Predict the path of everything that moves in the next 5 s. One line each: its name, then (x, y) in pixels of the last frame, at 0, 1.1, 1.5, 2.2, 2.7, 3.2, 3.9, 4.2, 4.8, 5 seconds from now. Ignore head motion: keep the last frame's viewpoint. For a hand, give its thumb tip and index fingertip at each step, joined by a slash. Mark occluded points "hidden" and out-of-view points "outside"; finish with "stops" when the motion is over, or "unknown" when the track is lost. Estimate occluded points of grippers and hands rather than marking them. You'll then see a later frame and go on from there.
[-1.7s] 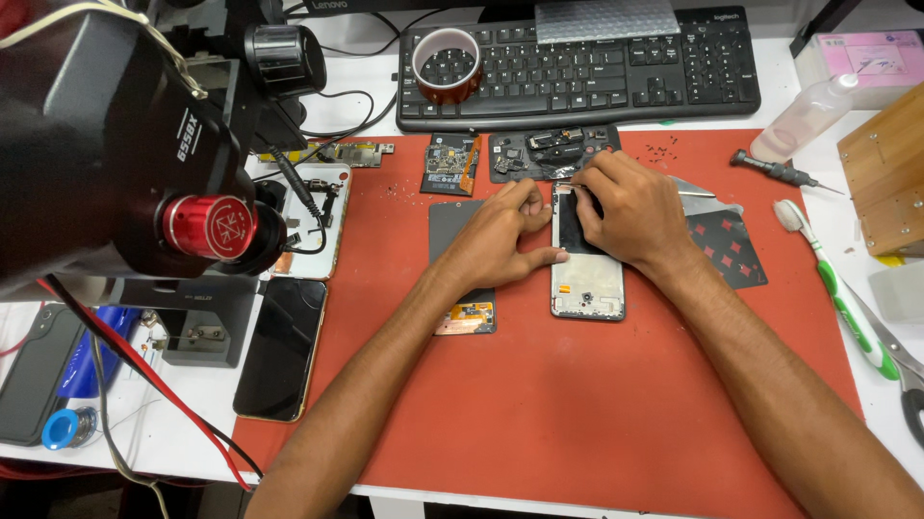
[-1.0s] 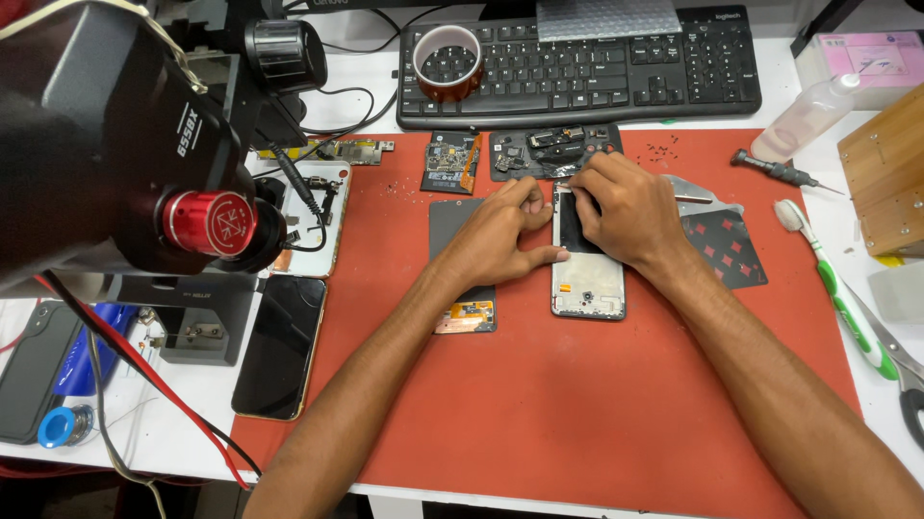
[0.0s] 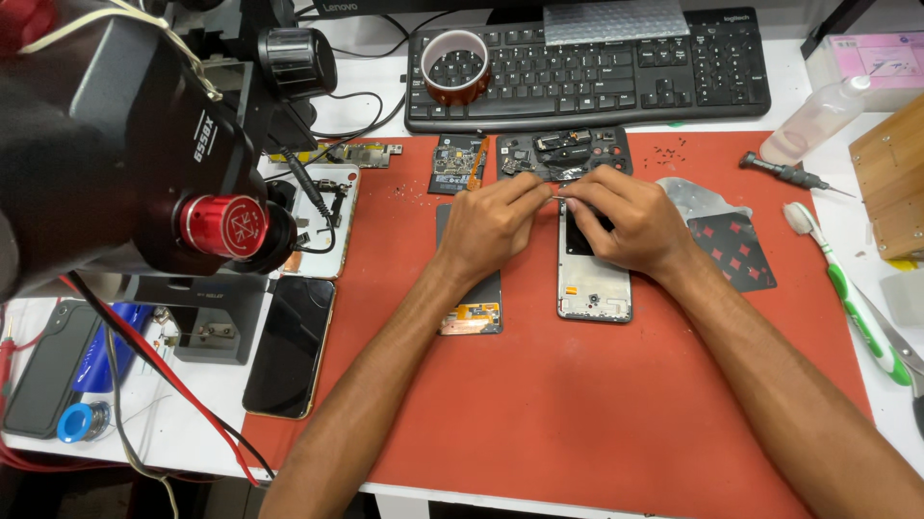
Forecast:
silver and black phone chassis: (595, 254) (595, 254) (595, 254) (595, 254) (595, 253) (582, 259) (585, 274) stops
metal tweezers: (577, 198) (604, 178) (623, 169) (627, 169) (631, 174) (626, 184) (656, 214) (656, 201) (589, 247) (588, 249)
left hand: (543, 194)/(552, 198) (417, 172)/(408, 185) (414, 186)/(405, 190) (545, 332)/(551, 252) (568, 346)/(583, 195) (526, 330)/(545, 213) (508, 307)/(557, 255) (507, 306)/(553, 255) (514, 282)/(537, 256) (514, 280)/(536, 254)
right hand: (571, 197)/(564, 195) (604, 170)/(596, 172) (609, 163)/(611, 158) (614, 177)/(613, 155) (616, 176)/(616, 163) (610, 185)/(614, 175) (627, 230)/(662, 249) (623, 221)/(642, 226) (560, 264)/(560, 256) (562, 263)/(563, 257)

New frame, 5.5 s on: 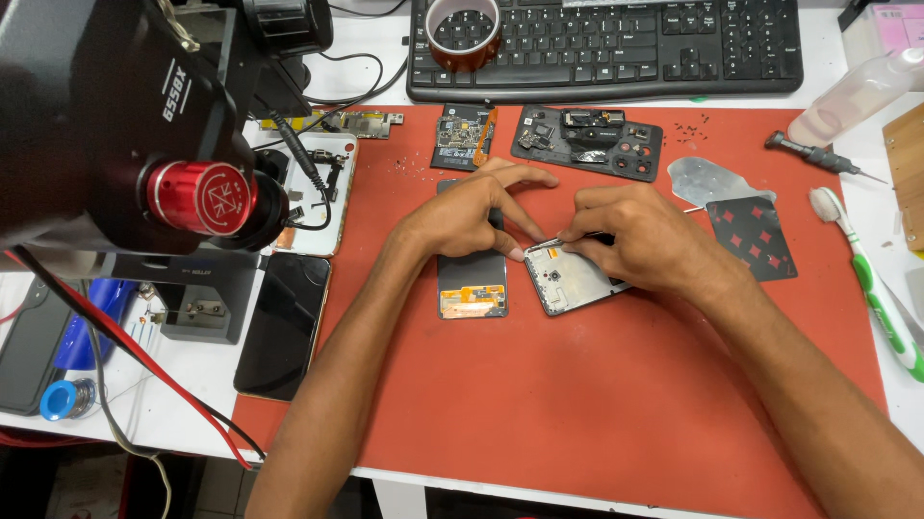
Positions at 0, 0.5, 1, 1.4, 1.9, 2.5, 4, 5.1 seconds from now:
silver and black phone chassis: (602, 265) (602, 263) (601, 263) (604, 265) (629, 254) stops
metal tweezers: (599, 234) (607, 229) (603, 231) (609, 227) (629, 215) (619, 214) (616, 212) (608, 210)
left hand: (523, 264)/(549, 237) (523, 266)/(546, 241) (539, 327)/(541, 242) (546, 335)/(544, 244) (552, 301)/(568, 214) (546, 288)/(546, 220) stops
right hand: (574, 247)/(574, 245) (573, 247)/(576, 243) (579, 243)/(581, 243) (579, 242)/(581, 240) (607, 227)/(601, 217) (595, 222)/(591, 218) (587, 220)/(593, 216) (586, 212)/(596, 219)

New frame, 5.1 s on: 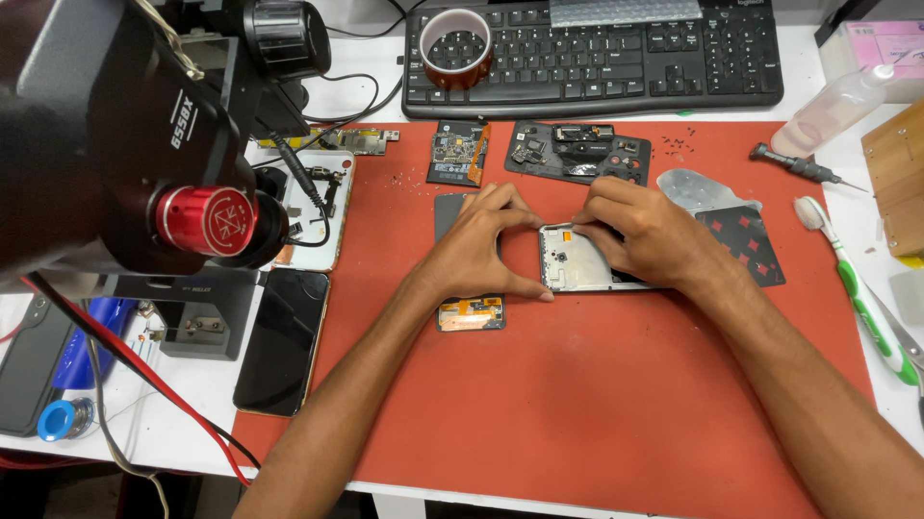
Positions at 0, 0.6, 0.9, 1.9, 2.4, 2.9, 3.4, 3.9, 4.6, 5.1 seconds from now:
metal tweezers: (601, 222) (601, 223) (601, 223) (577, 225) (579, 224) (580, 222) (576, 222) (589, 220) (606, 220) (604, 221)

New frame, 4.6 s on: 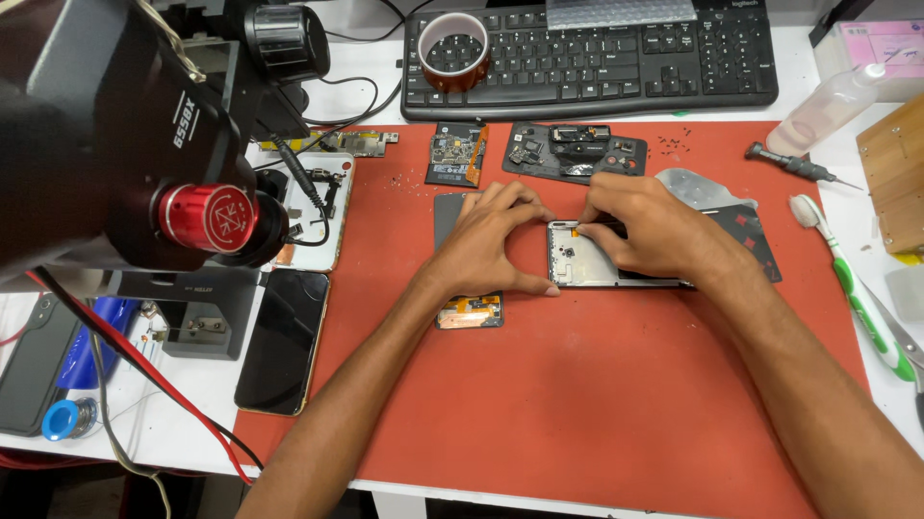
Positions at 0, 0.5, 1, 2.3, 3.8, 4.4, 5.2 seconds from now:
metal tweezers: (603, 219) (602, 220) (585, 220) (579, 218) (582, 222) (600, 225) (597, 217)

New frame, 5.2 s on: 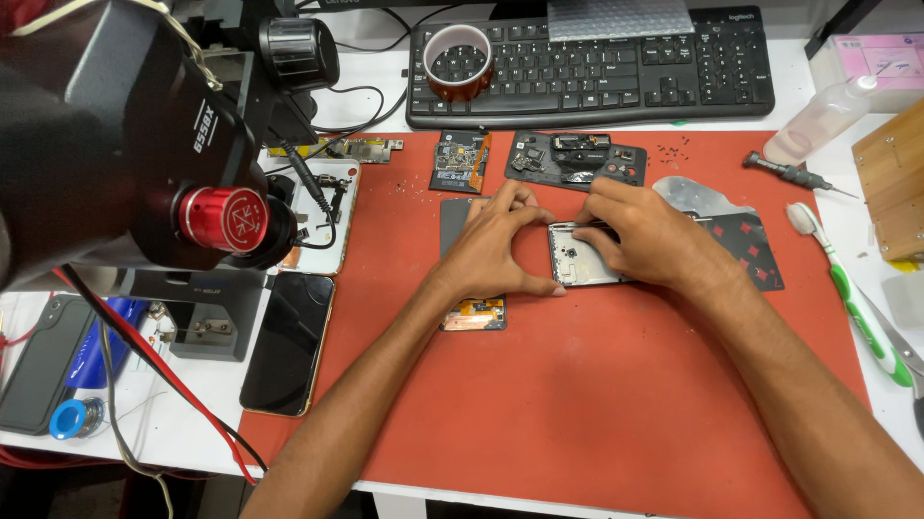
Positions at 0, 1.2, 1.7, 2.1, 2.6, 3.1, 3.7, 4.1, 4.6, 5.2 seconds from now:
right hand: (580, 234)/(589, 228) (590, 216)/(587, 226) (588, 219)/(602, 215) (594, 217)/(606, 214) (591, 219)/(605, 208) (598, 217)/(605, 206) (606, 209)/(612, 206) (601, 213)/(608, 204) (594, 219)/(608, 219) (592, 213)/(606, 215)

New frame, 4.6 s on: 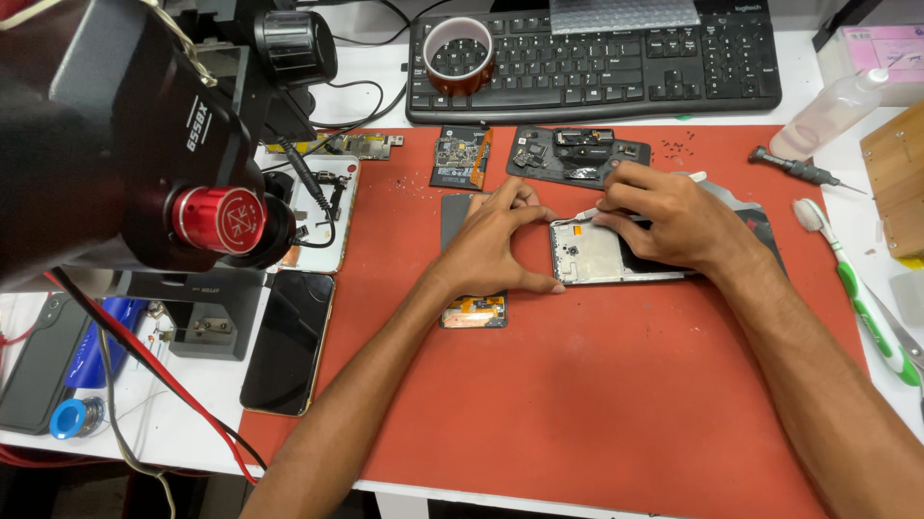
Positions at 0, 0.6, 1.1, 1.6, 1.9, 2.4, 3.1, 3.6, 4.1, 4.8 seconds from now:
metal tweezers: (603, 211) (602, 210) (601, 210) (600, 211) (601, 212) (605, 211) (590, 219) (589, 222) (597, 211) (619, 199)
left hand: (556, 295)/(553, 222) (557, 291)/(554, 223) (557, 291)/(554, 224) (557, 291)/(552, 222) (556, 292)/(553, 224) (557, 292)/(554, 222) (542, 226)/(551, 222) (535, 233)/(530, 234) (515, 226)/(507, 232) (395, 180)/(405, 186)
right hand: (598, 214)/(611, 214) (595, 208)/(610, 210) (605, 204)/(616, 209) (600, 209)/(604, 206) (607, 204)/(611, 211) (597, 212)/(602, 207) (583, 216)/(586, 215) (582, 217)/(590, 221) (595, 204)/(604, 212) (620, 194)/(626, 199)

